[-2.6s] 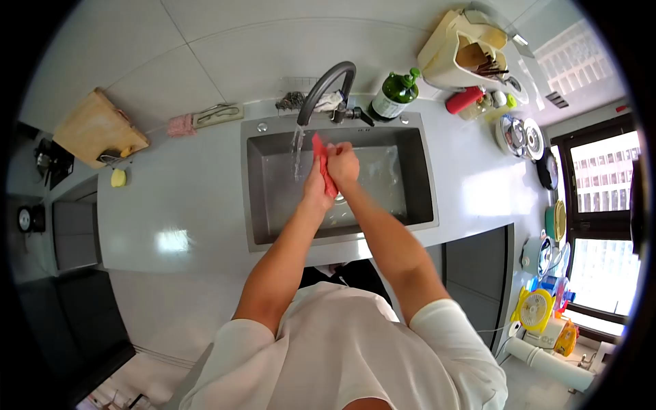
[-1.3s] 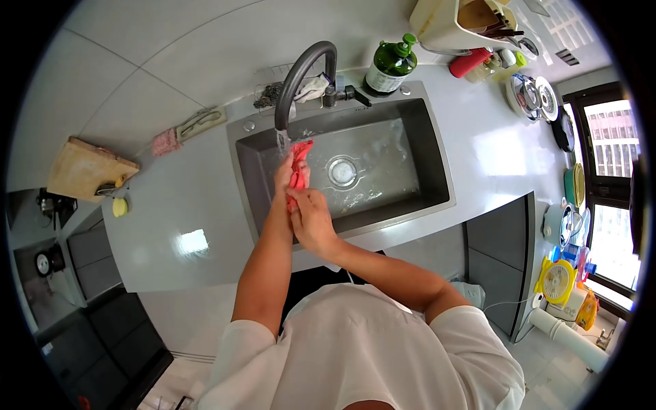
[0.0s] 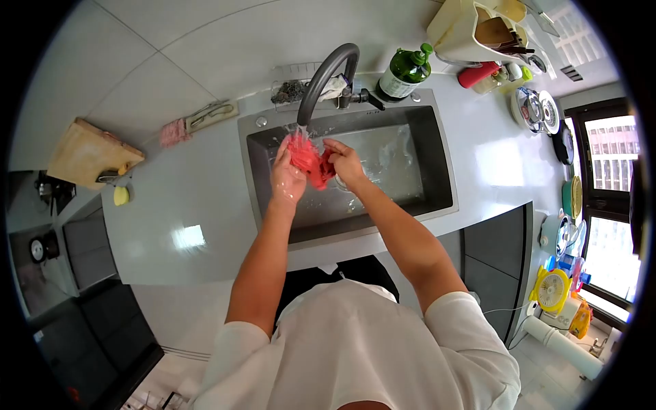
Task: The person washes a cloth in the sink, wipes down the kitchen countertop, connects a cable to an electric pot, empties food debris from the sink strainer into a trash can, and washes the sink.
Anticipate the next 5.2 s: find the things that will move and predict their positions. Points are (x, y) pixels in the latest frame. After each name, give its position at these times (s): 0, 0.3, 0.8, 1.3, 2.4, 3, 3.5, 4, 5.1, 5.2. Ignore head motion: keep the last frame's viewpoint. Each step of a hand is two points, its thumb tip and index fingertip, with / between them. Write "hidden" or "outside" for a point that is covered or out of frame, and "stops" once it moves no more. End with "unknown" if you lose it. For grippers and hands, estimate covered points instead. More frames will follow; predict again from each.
red cloth: (309, 160) (305, 155) (312, 144) (313, 149) (312, 156) (297, 150) (306, 144) (310, 161) stops
left hand: (288, 148)/(292, 135) (282, 139)/(288, 126) (296, 144)/(284, 129) (294, 150)/(291, 146) (297, 158)/(304, 161) (300, 155)/(302, 137) (285, 159)/(288, 148) (304, 144)/(315, 146) (310, 171)/(301, 145) (310, 168)/(305, 150)
right hand: (329, 155)/(323, 142) (316, 166)/(314, 159) (313, 132)/(311, 132) (305, 132)/(302, 131) (317, 136)/(314, 138) (320, 161)/(314, 157) (330, 127)/(326, 126) (301, 139)/(307, 142) (291, 151)/(291, 146) (295, 142)/(296, 137)

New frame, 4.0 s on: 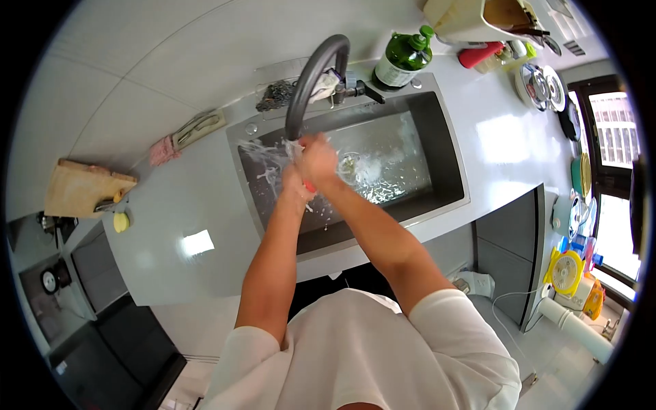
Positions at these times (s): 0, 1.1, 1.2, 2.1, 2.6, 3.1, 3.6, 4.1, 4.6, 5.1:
red cloth: (308, 169) (305, 174) (304, 175) (281, 178) (288, 175) (288, 159) (300, 178) (296, 169) (302, 170) (290, 169)
left hand: (299, 150)/(312, 151) (309, 182)/(296, 154) (308, 180)/(300, 161) (261, 171)/(260, 165) (273, 144)/(277, 140) (291, 147)/(302, 145) (285, 154)/(302, 156) (282, 157)/(295, 146) (275, 158)/(299, 160) (285, 150)/(296, 150)
right hand: (295, 147)/(302, 149) (285, 166)/(284, 160) (287, 156)/(288, 148) (286, 144)/(287, 145) (274, 178)/(282, 175) (284, 165)/(294, 168) (296, 185)/(294, 181) (319, 171)/(311, 166) (302, 172)/(293, 169) (284, 178)/(292, 172)

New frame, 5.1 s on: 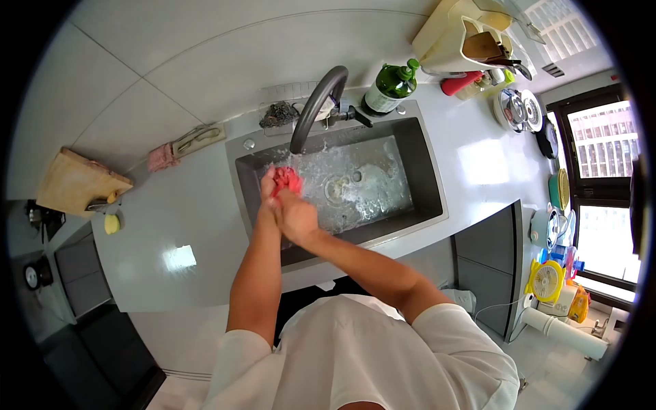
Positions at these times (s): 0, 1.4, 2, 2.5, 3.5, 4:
red cloth: (286, 182) (291, 195) (296, 185) (302, 181) (300, 168) (311, 162)
left hand: (280, 165)/(290, 166) (273, 167)/(294, 166) (310, 194)/(306, 177) (301, 198)/(300, 187) (296, 174)/(291, 165) (320, 177)/(316, 169)
right hand: (282, 189)/(288, 184) (308, 217)/(295, 207) (299, 172)/(301, 169) (302, 184)/(297, 171) (305, 188)/(303, 175) (329, 161)/(332, 142)

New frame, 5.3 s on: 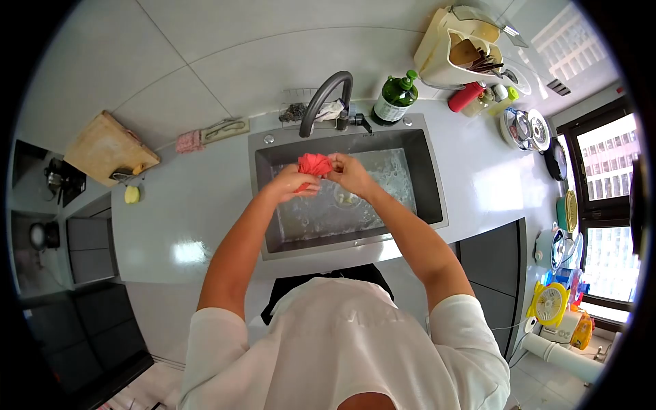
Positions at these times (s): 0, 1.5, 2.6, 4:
red cloth: (314, 167) (320, 178) (304, 180) (238, 210)
left hand: (319, 180)/(321, 173) (314, 172)/(317, 169) (283, 167)/(297, 161) (216, 224)/(206, 195)
right hand: (329, 178)/(322, 164) (332, 172)/(332, 166) (339, 138)/(335, 141) (252, 171)/(254, 173)

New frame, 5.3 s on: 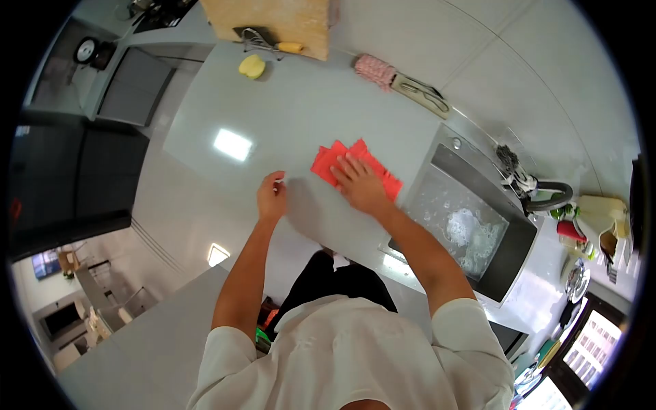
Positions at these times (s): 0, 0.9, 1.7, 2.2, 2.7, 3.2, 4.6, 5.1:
red cloth: (355, 170) (200, 112) (218, 114) (271, 133) (392, 128) (349, 171) (487, 317) (514, 327)
left hand: (281, 184)/(283, 173) (172, 148)/(171, 138) (181, 126)/(177, 117) (237, 124)/(236, 109) (261, 120)/(258, 105) (286, 146)/(288, 130) (449, 306)/(461, 297) (509, 310)/(517, 304)
right hand: (340, 186)/(334, 168) (189, 118)/(190, 103) (207, 124)/(210, 106) (256, 136)/(262, 117) (382, 110)/(403, 103) (335, 165)/(354, 152) (484, 312)/(494, 314) (517, 320)/(519, 328)

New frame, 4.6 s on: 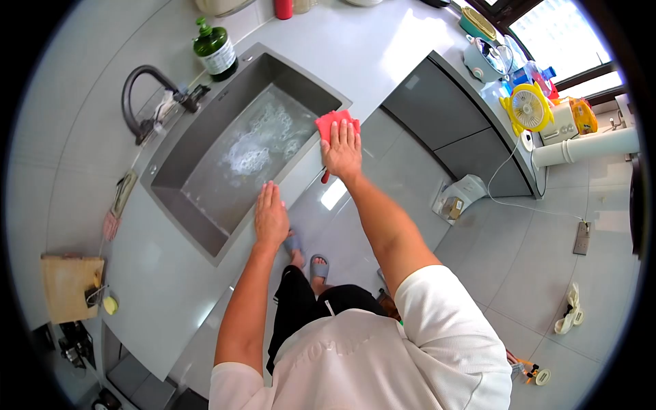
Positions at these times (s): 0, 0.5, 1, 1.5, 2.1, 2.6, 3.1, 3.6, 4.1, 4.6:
red cloth: (336, 133) (392, 72) (414, 43) (435, 29) (454, 32) (421, 18) (374, 18) (336, 13) (303, 23) (395, 34)
left hand: (282, 203)/(275, 185) (342, 95)/(340, 82) (362, 55)/(359, 45) (382, 37)/(378, 29) (388, 30)/(380, 21) (382, 28)/(375, 20) (347, 44)/(337, 36) (327, 53)/(317, 45) (317, 72)/(308, 64) (345, 58)/(339, 50)
right hand: (324, 141)/(337, 122) (378, 75)/(396, 71) (403, 46)/(416, 43) (423, 34)/(431, 30) (441, 34)/(451, 34) (408, 26)/(408, 19) (358, 31)/(356, 22) (320, 22)/(317, 14) (291, 38)/(281, 31) (380, 42)/(383, 32)

